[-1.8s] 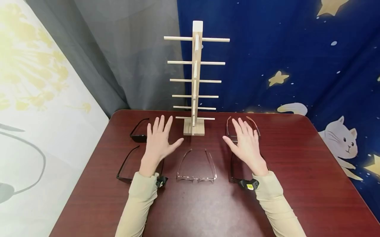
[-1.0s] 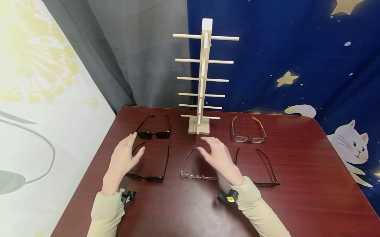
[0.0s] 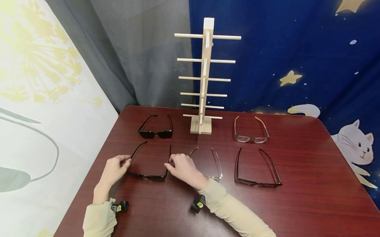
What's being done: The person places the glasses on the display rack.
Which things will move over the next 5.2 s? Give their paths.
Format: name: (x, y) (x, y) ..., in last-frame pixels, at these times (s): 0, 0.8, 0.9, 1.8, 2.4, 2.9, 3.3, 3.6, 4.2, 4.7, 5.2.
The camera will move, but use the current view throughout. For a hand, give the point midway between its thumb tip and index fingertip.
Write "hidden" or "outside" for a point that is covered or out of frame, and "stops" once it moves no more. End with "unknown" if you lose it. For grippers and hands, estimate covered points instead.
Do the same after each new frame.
black rounded sunglasses: (146, 176) (146, 179) (145, 179) (164, 165) (184, 155) (196, 144) (200, 135) (201, 131) stops
left hand: (126, 159) (126, 162) (126, 162) (141, 148) (161, 138) (174, 129) (179, 122) (180, 118) (181, 117) (181, 117) (174, 120)
right hand: (165, 165) (165, 169) (166, 169) (180, 153) (200, 144) (211, 134) (215, 126) (215, 122) (214, 122) (216, 122) (220, 123)

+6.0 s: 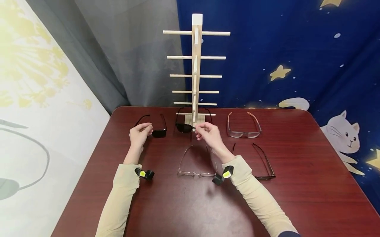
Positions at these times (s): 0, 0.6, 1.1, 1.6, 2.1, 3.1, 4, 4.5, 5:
black rectangular sunglasses: (153, 133) (153, 133) (153, 133) (148, 133) (147, 133) (139, 138) (157, 139) (172, 136) (186, 130)
left hand: (147, 125) (129, 131) (122, 131) (125, 129) (126, 130) (116, 131) (131, 127) (146, 125) (159, 121)
right hand: (192, 128) (169, 136) (162, 137) (161, 133) (160, 132) (154, 136) (174, 139) (189, 137) (202, 131)

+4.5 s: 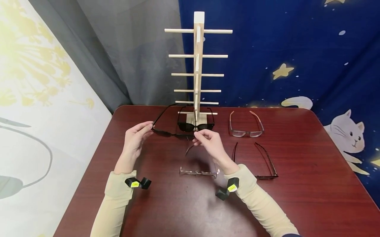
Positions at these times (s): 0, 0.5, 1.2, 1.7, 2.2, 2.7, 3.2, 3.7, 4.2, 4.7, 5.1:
black rectangular sunglasses: (173, 135) (187, 129) (195, 119) stops
left hand: (148, 124) (161, 120) (171, 110) (173, 109) (174, 110) (171, 115) (169, 128) (173, 142) (177, 153) (181, 159) (181, 161)
right hand: (191, 136) (204, 130) (212, 117) (213, 114) (213, 114) (215, 120) (214, 139) (214, 153) (213, 160) stops

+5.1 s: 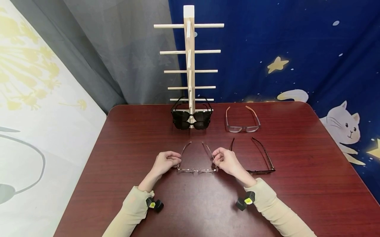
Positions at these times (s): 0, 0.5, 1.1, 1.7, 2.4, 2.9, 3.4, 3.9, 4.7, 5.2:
thin metal-framed clear glasses: (197, 170) (196, 169) (195, 165) (196, 150) (194, 124) (192, 110) (192, 104) stops
left hand: (177, 160) (176, 160) (172, 154) (169, 138) (168, 112) (165, 98) (166, 93) (166, 95) (164, 99) (167, 115)
right hand: (211, 159) (212, 156) (214, 149) (216, 132) (214, 107) (210, 94) (208, 92) (208, 93) (213, 97) (223, 112)

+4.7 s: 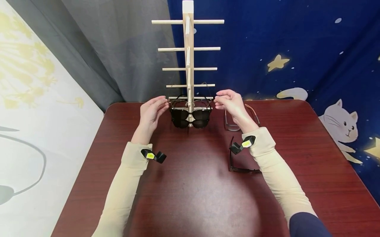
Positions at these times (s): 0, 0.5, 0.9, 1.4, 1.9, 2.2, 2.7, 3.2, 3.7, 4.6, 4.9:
brown tortoiseshell sunglasses: (250, 171) (250, 171) (250, 171) (250, 171) (250, 171) (250, 171) (250, 171) (250, 171) (253, 170) (253, 164) (253, 158)
left hand: (162, 98) (165, 114) (176, 127) (194, 140) (214, 150) (222, 155) (228, 158) (228, 159) (228, 159) (226, 151) (224, 144)
right hand: (212, 96) (223, 111) (231, 121) (244, 137) (256, 145) (263, 149) (267, 153) (268, 156) (267, 157) (268, 151) (268, 145)

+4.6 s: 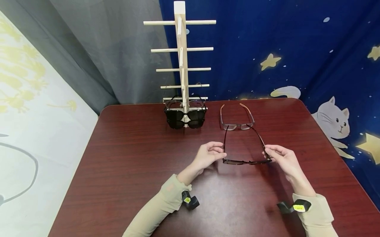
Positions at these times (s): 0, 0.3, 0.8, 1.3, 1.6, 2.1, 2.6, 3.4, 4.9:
brown tortoiseshell sunglasses: (247, 163) (245, 156) (240, 145) (229, 134) (221, 127) (205, 117) (194, 102) (184, 89) (183, 85)
left hand: (222, 151) (219, 143) (211, 130) (197, 121) (187, 115) (171, 104) (160, 93) (153, 80) (152, 89)
right hand: (263, 149) (263, 143) (259, 131) (248, 117) (240, 108) (225, 95) (213, 86) (203, 75) (211, 85)

